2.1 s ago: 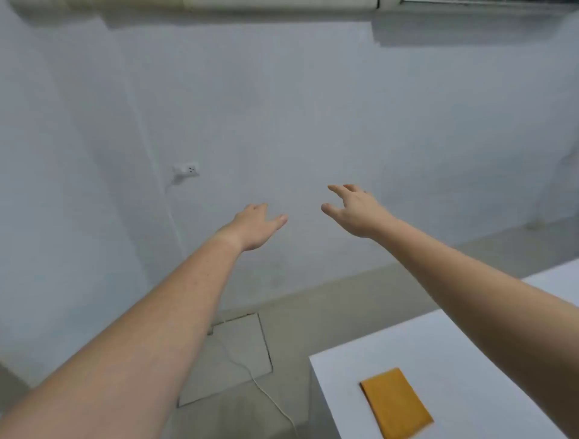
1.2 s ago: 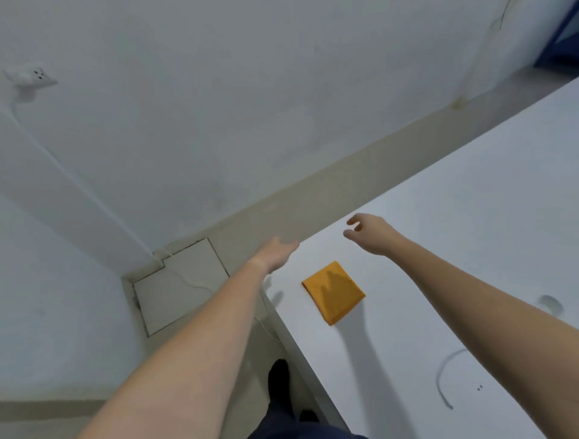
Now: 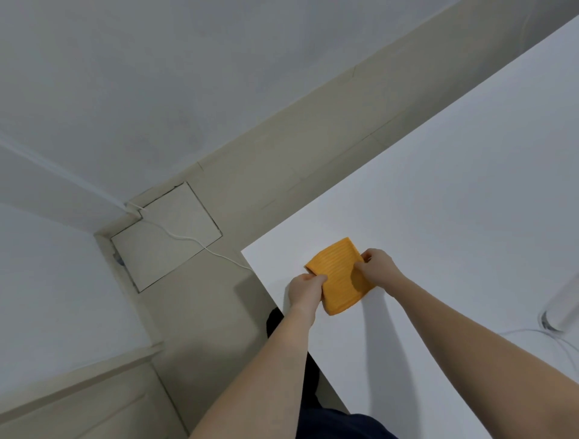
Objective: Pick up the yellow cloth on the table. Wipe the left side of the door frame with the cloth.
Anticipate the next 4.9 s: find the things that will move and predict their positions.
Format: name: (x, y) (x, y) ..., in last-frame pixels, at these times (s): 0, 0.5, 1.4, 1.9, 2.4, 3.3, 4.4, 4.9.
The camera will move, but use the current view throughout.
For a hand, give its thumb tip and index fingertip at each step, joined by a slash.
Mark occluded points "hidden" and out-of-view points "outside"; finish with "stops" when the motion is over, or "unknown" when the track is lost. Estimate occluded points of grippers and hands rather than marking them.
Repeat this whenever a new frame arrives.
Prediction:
yellow cloth: (341, 276) (338, 283) outside hidden hidden hidden hidden hidden
left hand: (325, 279)/(325, 284) (321, 284)/(321, 280) outside unknown
right hand: (359, 263)/(361, 264) (356, 268)/(349, 264) outside unknown

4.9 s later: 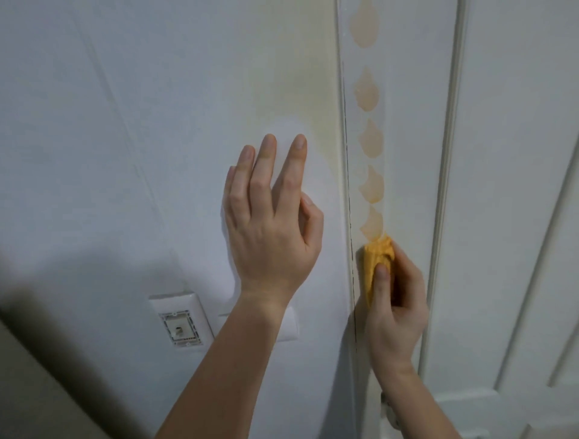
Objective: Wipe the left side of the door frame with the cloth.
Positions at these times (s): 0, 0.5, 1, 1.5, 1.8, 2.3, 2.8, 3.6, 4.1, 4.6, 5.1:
yellow cloth: (377, 262) (371, 248) (382, 209) (373, 227) (383, 187) (374, 194) (374, 110) (379, 23) (380, 17) outside outside
left hand: (293, 190)/(283, 142) (293, 191)/(284, 142) (292, 189)/(285, 141) (289, 169)/(269, 118) (272, 103)/(241, 32) (279, 106)/(249, 32) (280, 99)/(251, 26) (267, 12)/outside outside outside outside
right hand: (387, 268)/(400, 246) (370, 256)/(387, 232) (393, 211)/(402, 194) (386, 235)/(389, 213) (391, 193)/(405, 175) (371, 197)/(389, 176) (381, 114)/(394, 91) (390, 22)/outside (368, 16)/outside outside outside

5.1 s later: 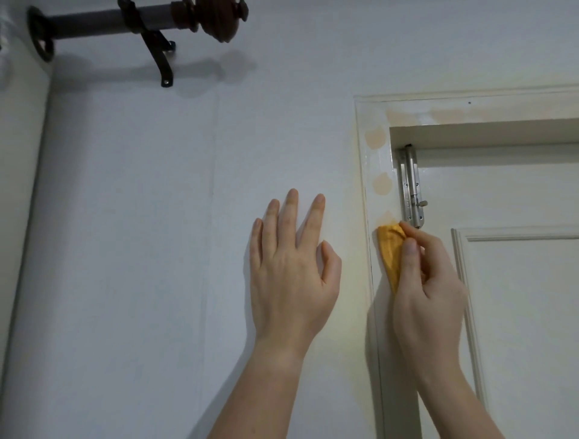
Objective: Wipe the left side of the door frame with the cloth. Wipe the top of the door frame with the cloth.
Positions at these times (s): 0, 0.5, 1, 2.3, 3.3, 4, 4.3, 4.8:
yellow cloth: (391, 248) (390, 261) (394, 252) (381, 150) (374, 117) (395, 111) (454, 104) (494, 107)
right hand: (412, 243)/(402, 227) (395, 251)/(397, 243) (385, 250)/(384, 233) (368, 164)/(363, 160) (361, 143)/(362, 107) (404, 135)/(392, 103) (452, 141)/(445, 94) (490, 140)/(479, 101)

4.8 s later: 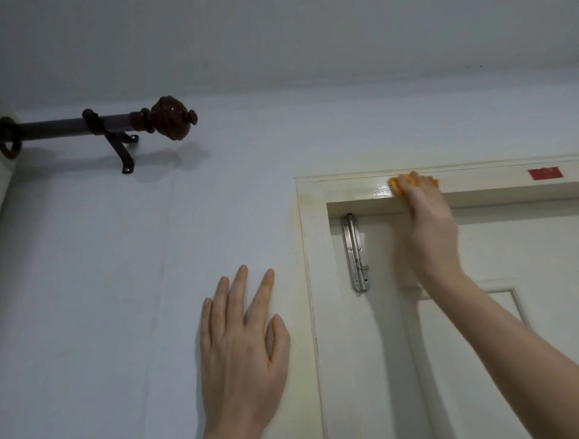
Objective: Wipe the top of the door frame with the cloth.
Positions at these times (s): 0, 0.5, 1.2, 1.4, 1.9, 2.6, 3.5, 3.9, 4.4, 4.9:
yellow cloth: (409, 185) (424, 176) (421, 200) (414, 195) (439, 192) (393, 187) (318, 236) (338, 197) (376, 183) (433, 189)
left hand: (272, 318)/(266, 273) (342, 310)/(330, 263) (340, 307)/(330, 261) (341, 309)/(328, 262) (342, 311)/(327, 265) (338, 310)/(312, 263) (285, 316)/(275, 277) (287, 315)/(274, 279) (314, 311)/(302, 273) (374, 311)/(361, 272)
right hand: (411, 211)/(397, 180) (422, 188)/(418, 173) (416, 183)/(418, 180) (417, 192)/(412, 185) (440, 191)/(437, 182) (398, 189)/(387, 183) (322, 245)/(312, 236) (351, 209)/(335, 196) (386, 183)/(376, 178) (442, 192)/(429, 186)

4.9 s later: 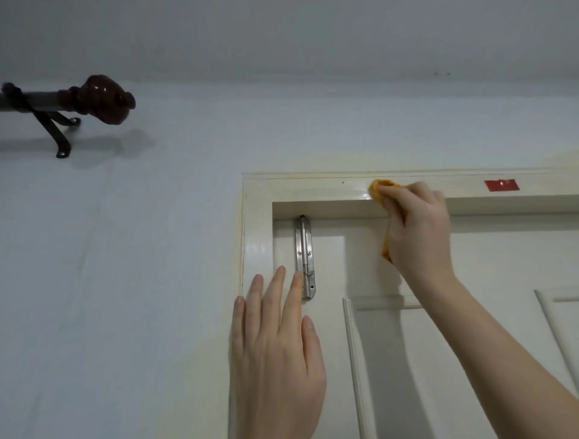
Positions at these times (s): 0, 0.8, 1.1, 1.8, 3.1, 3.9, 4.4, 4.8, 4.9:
yellow cloth: (382, 193) (423, 184) (440, 189) (460, 190) (549, 189) (552, 188) outside outside outside
left hand: (303, 320)/(298, 277) (402, 299)/(384, 263) (410, 298)/(385, 267) (420, 307)/(399, 273) (481, 305)/(449, 274) (503, 294)/(479, 261) (536, 293)/(507, 261) (550, 298)/(517, 266) (553, 299)/(517, 266)
right hand: (389, 196)/(379, 189) (439, 190)/(424, 184) (458, 196)/(442, 188) (481, 194)/(463, 189) (561, 195)/(545, 187) (571, 194)/(555, 185) outside outside outside

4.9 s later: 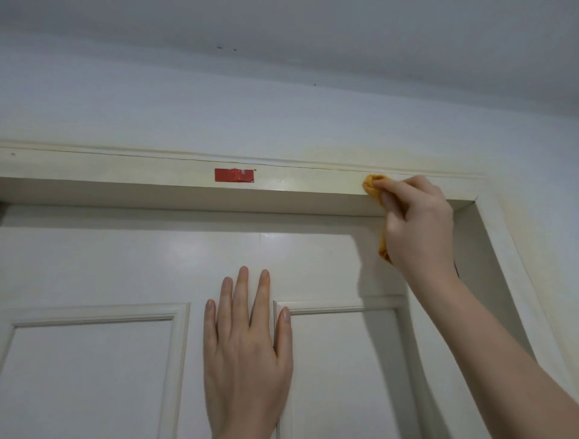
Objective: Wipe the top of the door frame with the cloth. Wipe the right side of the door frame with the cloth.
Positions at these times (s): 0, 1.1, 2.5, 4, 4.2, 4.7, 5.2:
yellow cloth: (375, 188) (418, 185) (480, 199) (498, 267) (513, 315) (503, 315) (545, 348)
left hand: (281, 313)/(260, 273) (352, 321)/(334, 282) (389, 318)/(367, 280) (391, 322)/(367, 284) (391, 323)/(367, 284) (392, 333)/(370, 292) (416, 374)/(387, 330)
right hand: (388, 194)/(374, 183) (433, 190)/(415, 184) (494, 200)/(474, 196) (517, 276)/(499, 265) (528, 325)/(509, 310) (518, 328)/(500, 314) (557, 357)/(545, 339)

